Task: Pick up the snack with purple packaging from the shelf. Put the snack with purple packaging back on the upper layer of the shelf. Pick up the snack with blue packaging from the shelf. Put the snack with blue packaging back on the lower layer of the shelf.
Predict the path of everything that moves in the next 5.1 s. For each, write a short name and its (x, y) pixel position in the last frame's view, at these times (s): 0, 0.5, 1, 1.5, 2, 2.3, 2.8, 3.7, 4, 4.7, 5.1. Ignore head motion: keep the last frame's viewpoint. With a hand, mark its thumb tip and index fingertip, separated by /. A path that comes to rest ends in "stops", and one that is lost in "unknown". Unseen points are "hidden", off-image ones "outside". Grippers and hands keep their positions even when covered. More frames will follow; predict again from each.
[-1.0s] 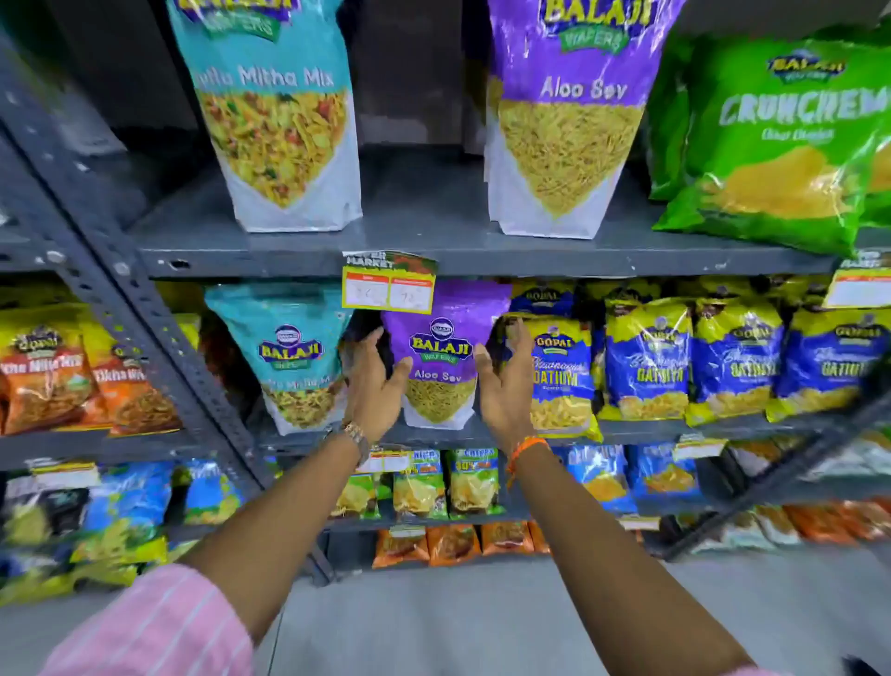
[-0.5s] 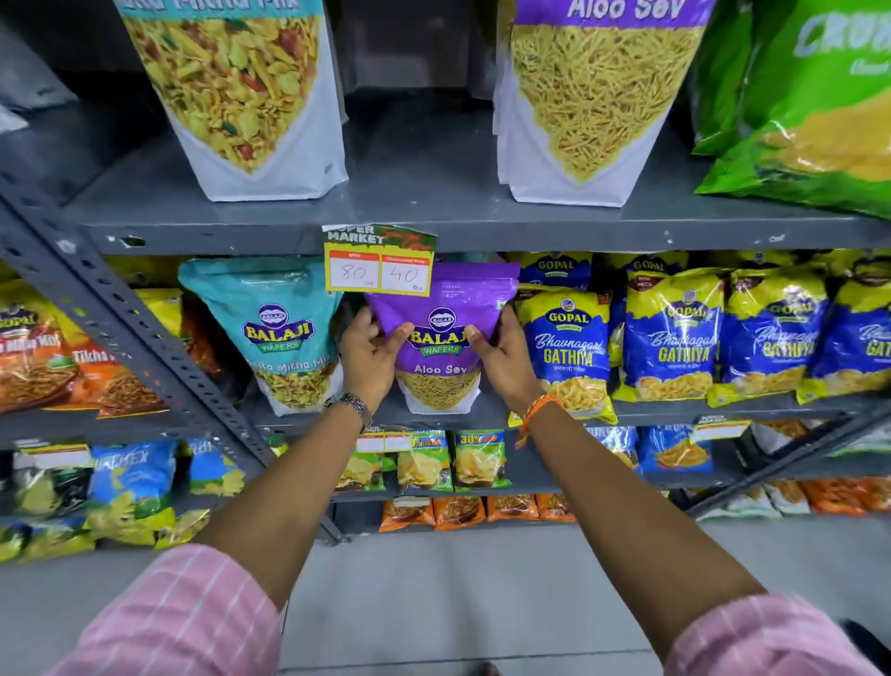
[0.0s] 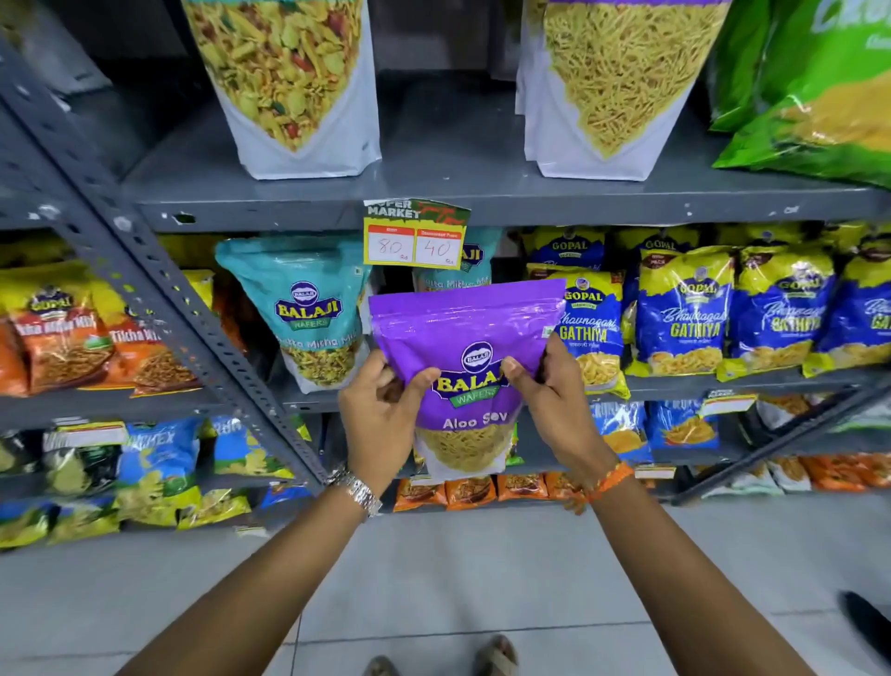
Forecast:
purple Aloo Sev snack pouch: (468, 379) (500, 145) outside outside stops
teal-blue Khatta Mitha Mix snack pouch: (288, 49) (288, 49) (288, 49) (288, 49) outside outside outside (425, 428) (460, 360) (457, 311) (455, 306)
left hand: (434, 368)/(418, 360) outside outside outside (269, 69)/(221, 45) (252, 75)/(223, 51) (164, 83)/(139, 64) (410, 499)/(385, 445) (447, 416)/(430, 377) (450, 359)/(423, 326) (446, 358)/(421, 328)
right hand: (509, 361)/(510, 339) (590, 44)/outside outside outside (296, 126)/(325, 30) (320, 128)/(335, 41) (235, 90)/(266, 39) (434, 484)/(447, 431) (476, 406)/(491, 365) (479, 357)/(493, 321) (472, 353)/(491, 319)

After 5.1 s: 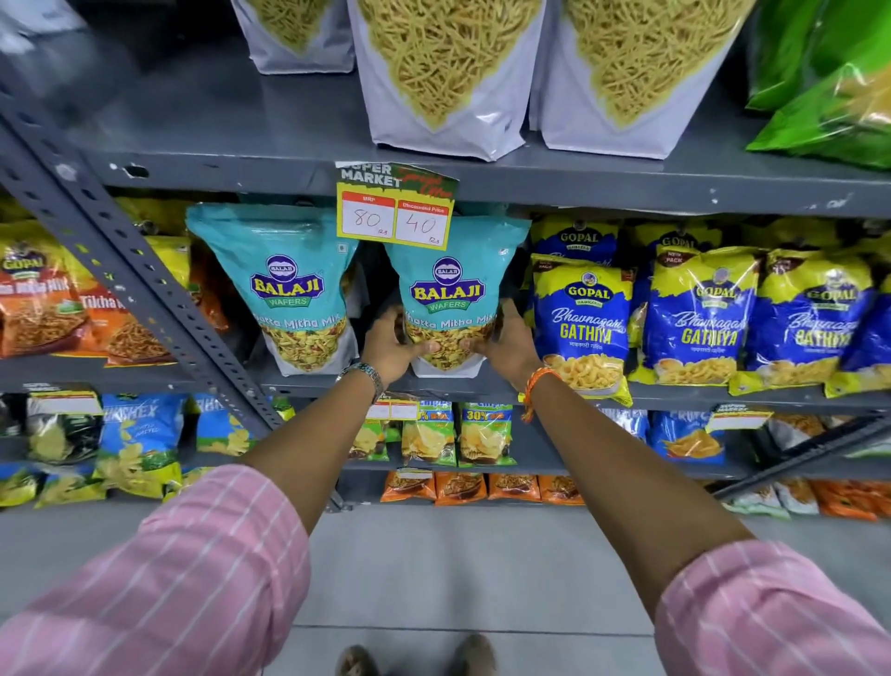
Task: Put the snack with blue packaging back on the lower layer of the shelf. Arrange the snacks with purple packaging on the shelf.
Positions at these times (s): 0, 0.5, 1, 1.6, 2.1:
purple Aloo Sev snack pouch: (445, 35) (445, 35) (445, 35) outside outside
left hand: (435, 349)/(412, 315) (397, 344)/(388, 310) (374, 21)/outside outside (190, 32)/outside
right hand: (464, 346)/(488, 310) (496, 305)/(530, 272) (476, 49)/(542, 1) outside (242, 38)/outside

